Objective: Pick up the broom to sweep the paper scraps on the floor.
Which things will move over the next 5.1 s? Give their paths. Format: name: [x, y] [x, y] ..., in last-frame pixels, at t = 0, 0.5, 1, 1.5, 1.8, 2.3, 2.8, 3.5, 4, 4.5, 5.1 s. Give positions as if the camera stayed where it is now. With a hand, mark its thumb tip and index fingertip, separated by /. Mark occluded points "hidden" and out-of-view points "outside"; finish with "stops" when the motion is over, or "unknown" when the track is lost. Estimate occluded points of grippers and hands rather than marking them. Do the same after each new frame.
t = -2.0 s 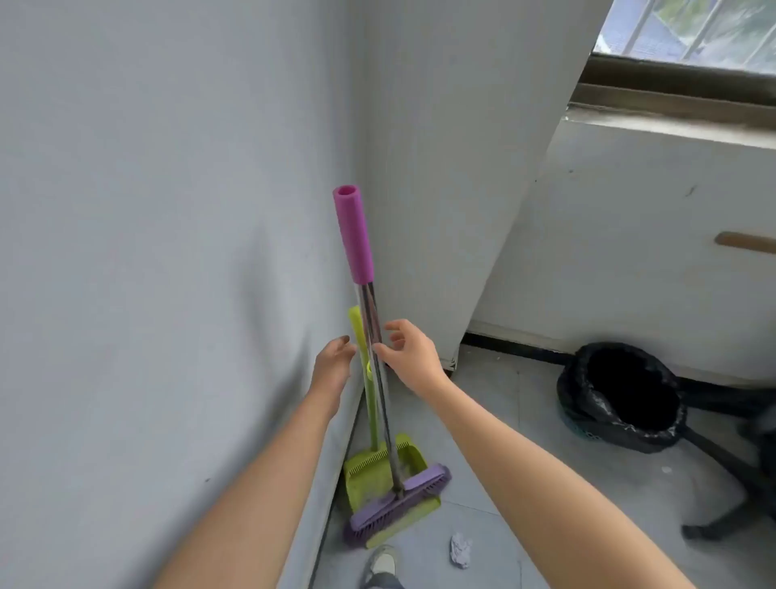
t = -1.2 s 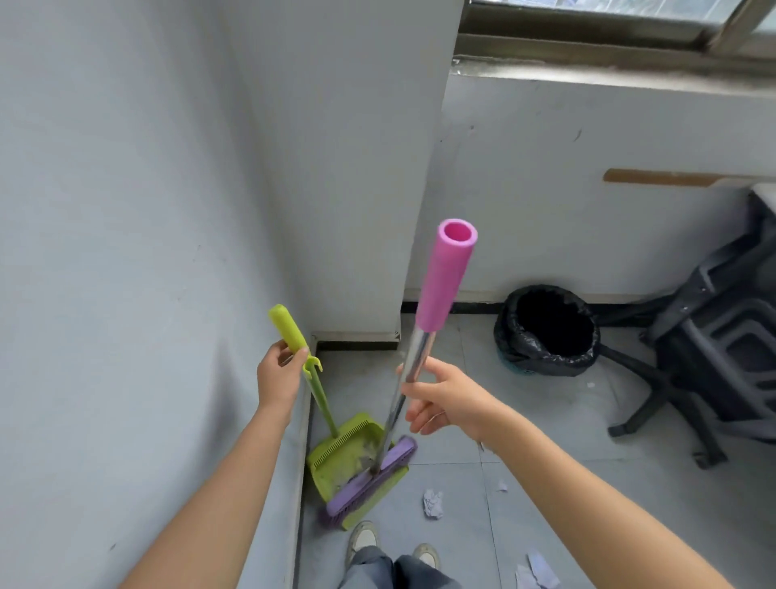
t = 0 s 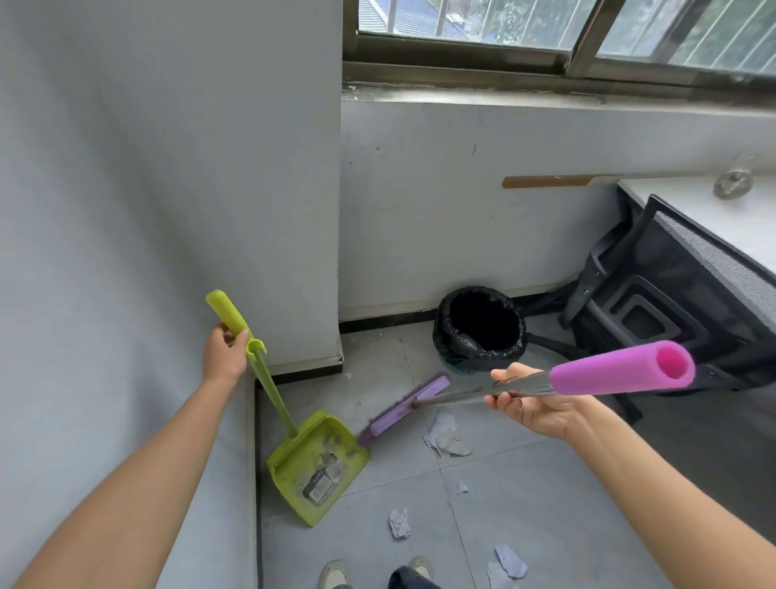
purple broom with metal pole and pink grip: [503, 389] [546, 372] [556, 407] [545, 411] [505, 410] [462, 407] [570, 569] outside outside outside outside
white and beige paper scrap: [445, 435] [445, 435] [445, 435] [445, 435] [445, 435] [445, 435] [445, 435] [463, 457] [534, 535] stops
left hand: [244, 332]/[234, 329] [392, 365]/[389, 371] [518, 393]/[528, 398] [516, 396]/[525, 406] [502, 418]/[502, 411] [463, 417]/[460, 420] outside/[577, 588] outside outside outside outside
right hand: [492, 378]/[495, 379] [532, 365]/[543, 366] [666, 426]/[620, 381] [641, 473]/[619, 450] [594, 512]/[575, 479] [496, 470]/[495, 449] outside outside outside outside outside

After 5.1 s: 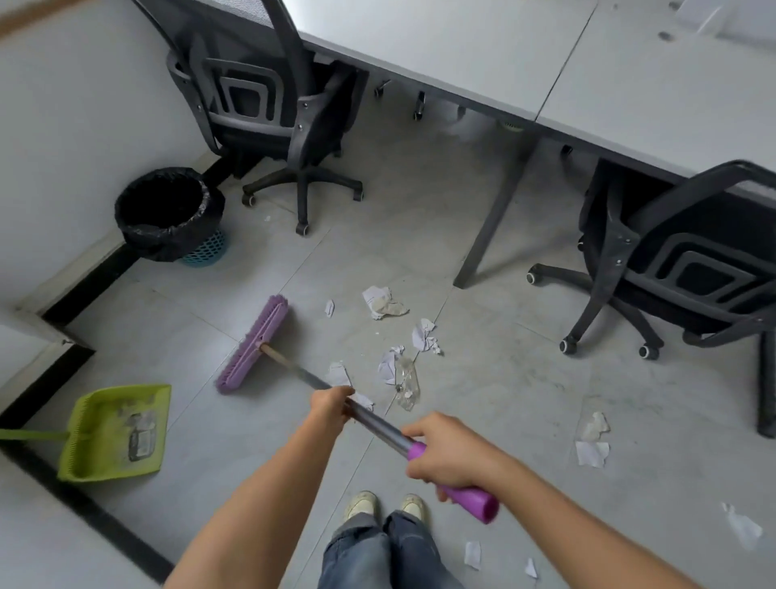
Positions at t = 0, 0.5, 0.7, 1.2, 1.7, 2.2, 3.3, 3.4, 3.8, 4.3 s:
purple broom with metal pole and pink grip: [339, 398] [445, 421] [480, 449] [328, 324] [276, 264] [267, 197] [319, 319] [354, 361] [456, 475] [340, 485]
crumpled paper ball: [326, 403] [326, 403] [326, 403] [326, 403] [326, 403] [326, 403] [326, 403] [326, 403] [328, 408] [441, 454]
white and beige paper scrap: [383, 302] [420, 305] [500, 351] stops
torn white paper scrap: [426, 338] [426, 338] [467, 360] [487, 377] stops
left hand: [352, 397]/[342, 397] [461, 434]/[451, 426] [508, 474]/[493, 463] [346, 335]/[337, 332] [292, 280]/[287, 277] [288, 220]/[284, 213] [340, 341]/[334, 331] [375, 381]/[370, 372] [490, 501]/[486, 489] [364, 492]/[363, 491]
right hand: [414, 467]/[402, 455] [538, 538]/[514, 506] outside [376, 408]/[379, 388] [317, 298]/[315, 290] [302, 212]/[303, 212] [372, 366]/[371, 343] [421, 419]/[412, 389] outside [426, 588]/[412, 531]

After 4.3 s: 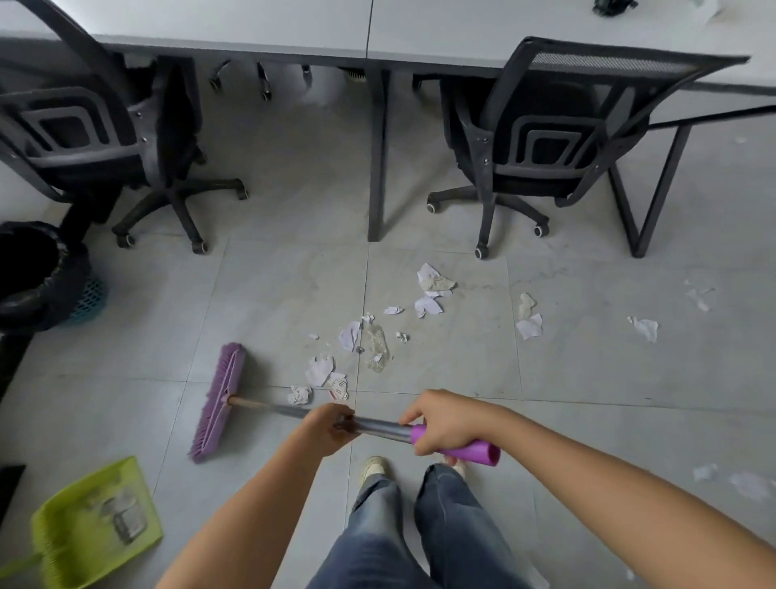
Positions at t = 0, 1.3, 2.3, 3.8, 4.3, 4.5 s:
purple broom with metal pole and pink grip: [327, 419] [620, 338] [652, 362] outside outside outside
left hand: [352, 420]/[350, 418] [606, 350]/[611, 349] [657, 377]/[659, 378] [759, 532]/[769, 531] outside outside
right hand: [420, 444]/[397, 418] [722, 399]/[687, 374] outside/[770, 412] outside outside outside

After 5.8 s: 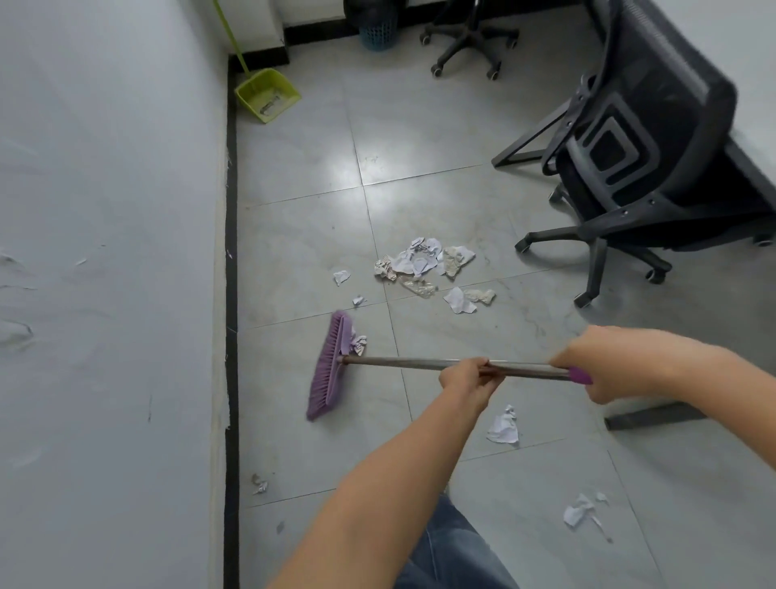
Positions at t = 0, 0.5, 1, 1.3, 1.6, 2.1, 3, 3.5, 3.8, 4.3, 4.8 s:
purple broom with metal pole and pink grip: [449, 366] [430, 318] [398, 263] [436, 268] [411, 234] [452, 318] outside [329, 495] outside outside outside
left hand: [493, 369]/[485, 364] [463, 336]/[457, 329] [427, 297]/[423, 288] [470, 307]/[466, 294] [426, 270]/[424, 264] [453, 356]/[453, 347] outside [340, 500]/[339, 499] outside outside outside
right hand: [596, 378]/[587, 380] [553, 378]/[546, 375] [474, 315]/[470, 308] [531, 330]/[520, 328] [443, 303]/[442, 304] [449, 404]/[446, 398] outside outside outside outside outside

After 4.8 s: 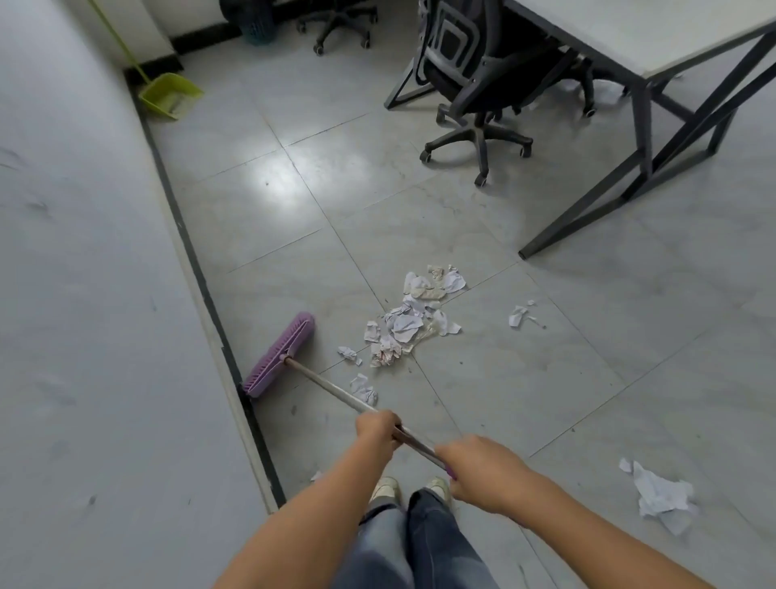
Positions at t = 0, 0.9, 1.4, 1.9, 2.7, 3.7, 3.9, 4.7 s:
purple broom with metal pole and pink grip: [366, 409] [386, 400] [499, 381] [472, 422] [477, 312] [537, 285] [504, 265] [668, 397]
left hand: [398, 429]/[392, 421] [439, 397]/[437, 401] [536, 371]/[539, 373] [491, 403]/[497, 404] [500, 297]/[503, 297] [571, 308]/[569, 305] [520, 297]/[522, 289] [691, 448]/[683, 443]
right hand: [458, 467]/[452, 474] [537, 435]/[503, 426] [652, 357]/[602, 365] [580, 361]/[562, 369] [615, 255]/[571, 272] [705, 320]/[685, 321] [608, 311]/[589, 313] outside

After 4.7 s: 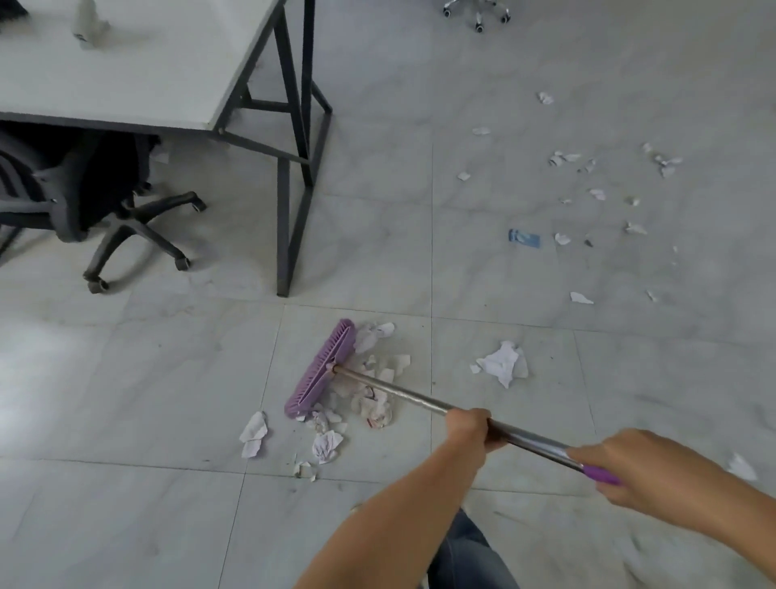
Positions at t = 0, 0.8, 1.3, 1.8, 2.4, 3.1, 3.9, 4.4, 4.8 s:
purple broom with metal pole and pink grip: [451, 412] [536, 227] [537, 98] [527, 13] outside outside outside outside outside
left hand: [492, 421]/[486, 420] [528, 237]/[531, 234] [537, 120]/[537, 115] [529, 34]/[531, 28] outside outside outside outside outside
right hand: [594, 471]/[581, 469] [643, 203]/[656, 201] [624, 62]/[628, 53] outside outside outside outside outside outside

